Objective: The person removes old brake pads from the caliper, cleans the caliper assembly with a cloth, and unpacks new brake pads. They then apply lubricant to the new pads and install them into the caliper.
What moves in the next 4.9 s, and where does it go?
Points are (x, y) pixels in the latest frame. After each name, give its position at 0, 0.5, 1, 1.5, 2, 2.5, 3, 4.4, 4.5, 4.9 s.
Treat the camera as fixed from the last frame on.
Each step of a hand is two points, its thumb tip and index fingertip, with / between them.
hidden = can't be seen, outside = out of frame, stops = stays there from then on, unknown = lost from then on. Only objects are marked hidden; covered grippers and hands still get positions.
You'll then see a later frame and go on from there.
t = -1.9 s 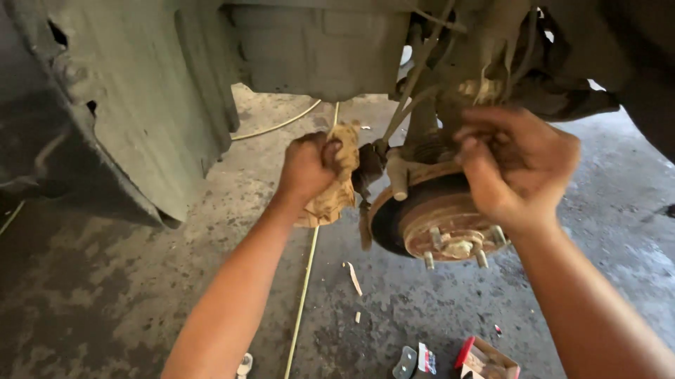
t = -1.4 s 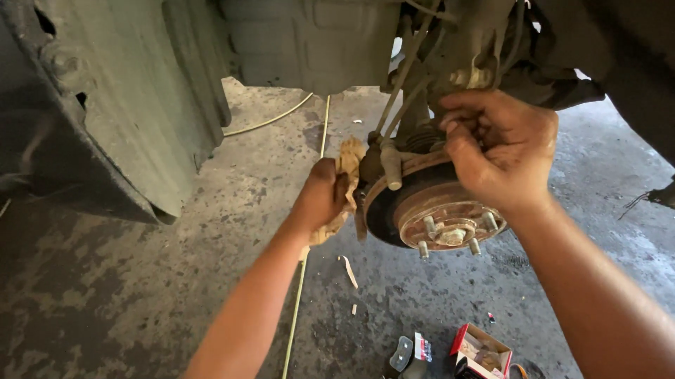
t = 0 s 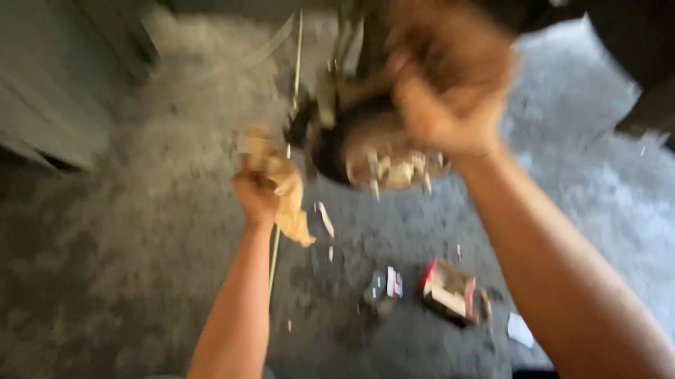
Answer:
tan cleaning cloth: (281, 187) (322, 362) (338, 340) (360, 343) stops
small red and white lubricant packet: (394, 282) (394, 282) (390, 285) (472, 226) (454, 216) (441, 233) (436, 234) (368, 233) (364, 256) (399, 300)
left hand: (268, 180)/(263, 191) (341, 333)/(318, 314) (346, 304)/(344, 298) (449, 238)/(444, 217) (445, 219)/(432, 223) (440, 229)/(431, 222) (434, 227)/(429, 229) (367, 244)/(357, 245) (363, 268)/(356, 262) (332, 221)/(330, 225)
right hand: (409, 68)/(410, 35) (402, 271)/(402, 270) (397, 294)/(407, 283) (456, 237)/(482, 214) (439, 223)/(460, 189) (426, 232)/(442, 198) (424, 231)/(441, 196) (437, 259)/(422, 220) (468, 263)/(446, 215) (531, 256)/(496, 188)

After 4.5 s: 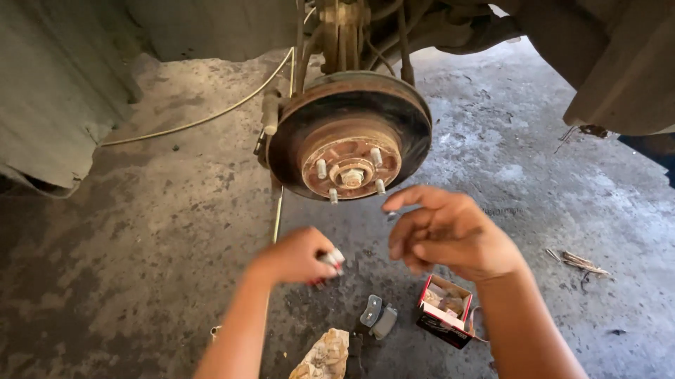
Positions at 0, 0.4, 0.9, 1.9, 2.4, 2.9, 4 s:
small red and white lubricant packet: (330, 263) (368, 306) stops
metal brake caliper: (263, 148) (263, 148) (252, 140) (182, 97) (192, 101) (176, 99) (183, 94)
left hand: (333, 276)/(327, 272) (315, 238)/(314, 242) (254, 138)/(294, 128) (223, 142)/(209, 105) (240, 160)/(219, 119) (232, 153)/(211, 113) (234, 155)/(215, 112)
right hand: (411, 254)/(388, 211) (455, 237)/(423, 178) (275, 112)/(238, 54) (252, 127)/(215, 65) (272, 142)/(241, 88) (252, 150)/(219, 95) (286, 135)/(238, 96)

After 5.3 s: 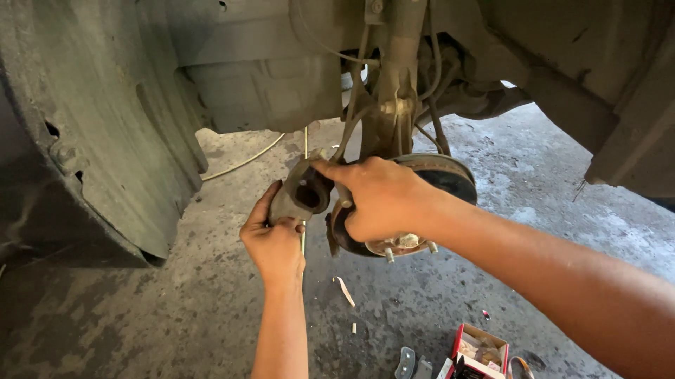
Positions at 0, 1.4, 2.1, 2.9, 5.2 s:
metal brake caliper: (303, 194) (299, 192) (299, 194) (297, 194) (262, 181)
left hand: (295, 220)/(281, 184) (293, 223)/(274, 183) (297, 228)/(283, 190) (288, 224)/(276, 186) (404, 340)/(405, 327)
right hand: (356, 223)/(316, 169) (352, 226)/(308, 180) (351, 242)/(320, 180) (378, 195)/(317, 188) (401, 347)/(399, 348)

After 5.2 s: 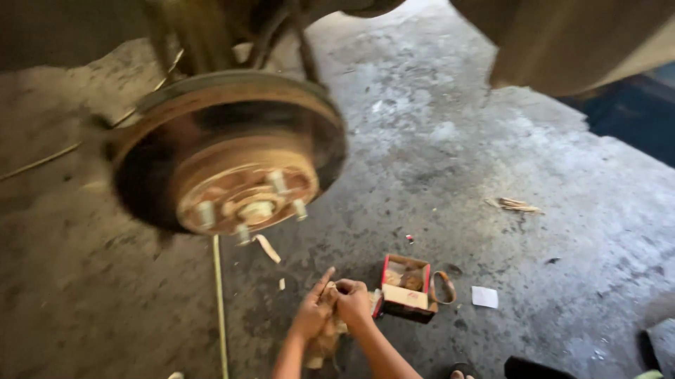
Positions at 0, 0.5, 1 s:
tan cleaning cloth: (327, 333) (359, 289) (340, 295)
left hand: (333, 290)/(334, 274) (334, 257)/(344, 264) (315, 256)/(317, 267)
right hand: (332, 295)/(329, 298) (363, 272)/(343, 268) (405, 254)/(406, 250)

